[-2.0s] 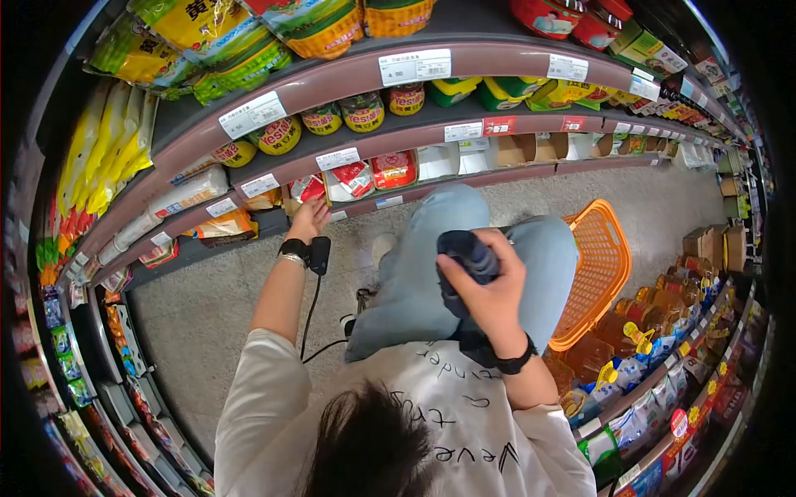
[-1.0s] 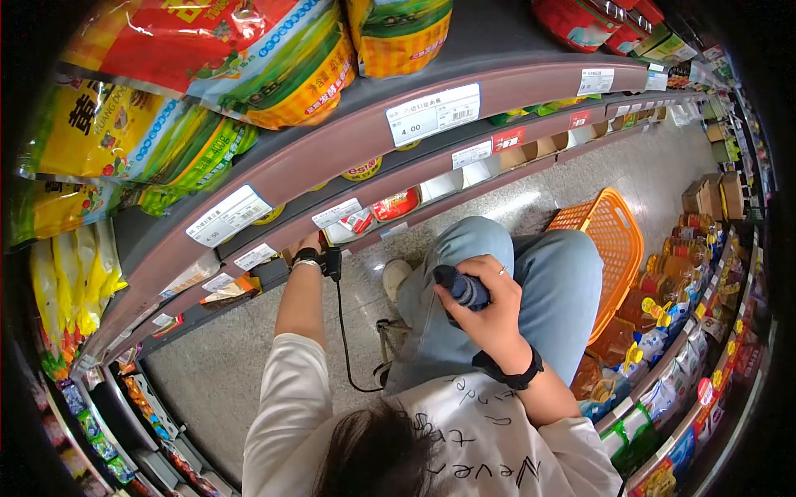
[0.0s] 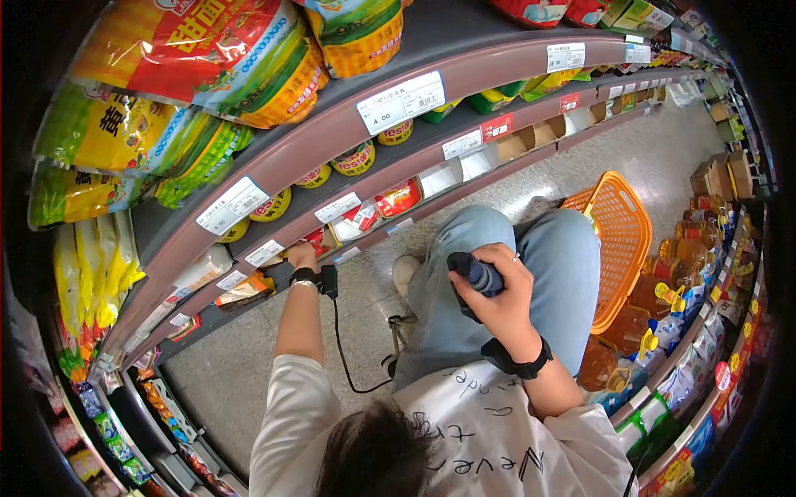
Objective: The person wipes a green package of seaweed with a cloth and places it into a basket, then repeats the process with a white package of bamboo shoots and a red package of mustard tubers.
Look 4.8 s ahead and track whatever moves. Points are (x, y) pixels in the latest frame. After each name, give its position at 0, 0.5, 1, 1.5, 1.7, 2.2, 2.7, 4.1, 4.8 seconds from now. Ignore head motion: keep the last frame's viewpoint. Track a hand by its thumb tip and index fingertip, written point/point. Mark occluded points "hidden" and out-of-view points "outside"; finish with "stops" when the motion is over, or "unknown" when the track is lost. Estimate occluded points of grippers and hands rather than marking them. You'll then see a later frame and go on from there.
red packet of mustard tubers: (313, 242) (350, 282) (486, 255) (510, 276) (522, 315) (524, 299) (530, 327) (530, 323) (529, 294)
dark blue-gray cloth: (474, 277) (485, 312) (527, 306) (562, 296) (547, 304) (567, 297) (568, 305) (569, 300) (607, 304)
left hand: (305, 240)/(296, 234) (357, 291)/(338, 258) (505, 294)/(416, 209) (489, 275)/(426, 193) (516, 322)/(521, 279) (528, 283)/(519, 264) (540, 308)/(538, 284) (527, 307)/(527, 293) (513, 271)/(524, 265)
right hand: (456, 276)/(473, 259) (465, 310)/(483, 291) (502, 305)/(519, 275) (549, 304)/(553, 285) (541, 316)/(544, 299) (546, 306)/(569, 282) (556, 313)/(559, 300) (547, 303)/(559, 291) (577, 308)/(619, 290)

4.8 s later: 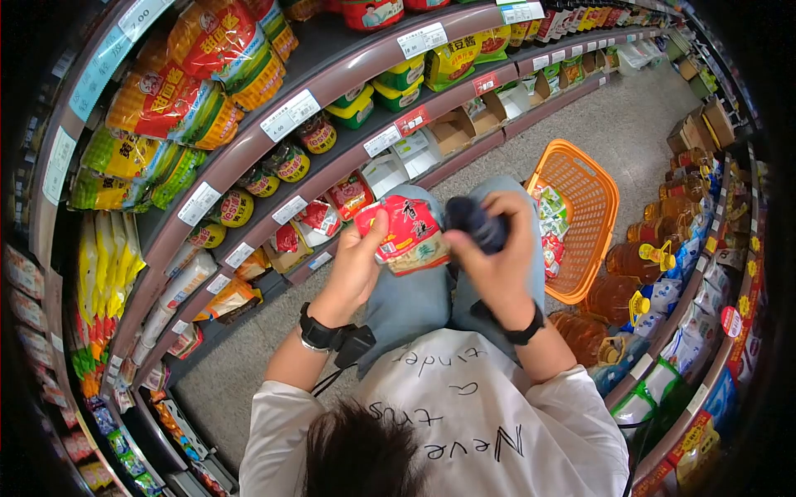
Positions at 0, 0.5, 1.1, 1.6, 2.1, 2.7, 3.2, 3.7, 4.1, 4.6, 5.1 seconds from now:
red packet of mustard tubers: (405, 234) (415, 202) (418, 206) (405, 219) (420, 246) (432, 224) (430, 224) (430, 259) (439, 259) (450, 242) (469, 256)
dark blue-gray cloth: (476, 225) (406, 236) (408, 254) (441, 242) (472, 262) (423, 253) (419, 258) (449, 224) (452, 255) (449, 277) (509, 265)
left hand: (380, 214)/(399, 211) (385, 211)/(414, 192) (357, 192)/(405, 163) (338, 195)/(390, 158) (356, 199)/(399, 190) (387, 200)/(447, 201) (395, 210)/(444, 206) (394, 229)/(443, 233) (414, 229)/(457, 230) (421, 227)/(461, 226) (458, 238)/(451, 205)
right hand: (442, 233)/(486, 208) (421, 245)/(413, 215) (421, 265)/(414, 236) (444, 262)/(446, 228) (456, 268)/(461, 238) (431, 274)/(426, 245) (436, 272)/(429, 246) (448, 245)/(455, 214) (451, 271)/(453, 242) (453, 290)/(453, 261) (488, 260)/(499, 235)

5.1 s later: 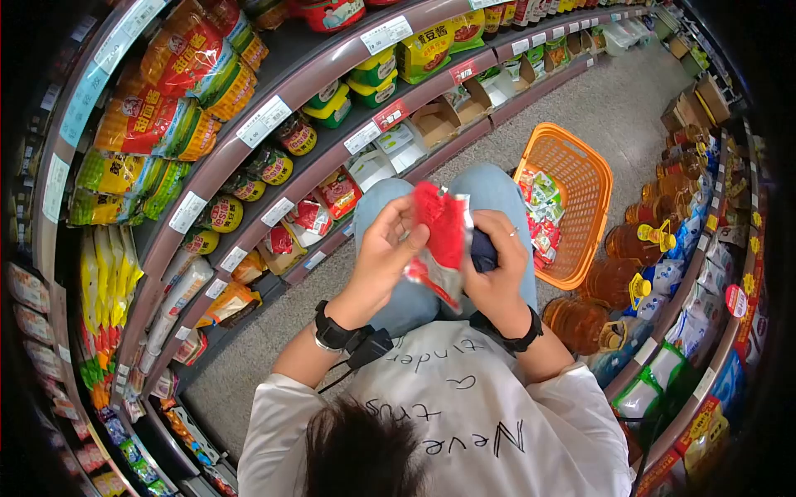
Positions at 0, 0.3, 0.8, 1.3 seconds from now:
red packet of mustard tubers: (439, 244) (424, 224) (424, 246) (571, 202)
dark blue-gray cloth: (481, 251) (419, 256) (485, 241) (591, 250)
left hand: (425, 226)/(420, 195) (376, 203)/(440, 201) (392, 216)/(440, 204) (404, 228)/(427, 217)
right hand: (460, 247)/(467, 221) (432, 276)/(423, 247) (465, 252)/(479, 224) (591, 212)/(589, 218)

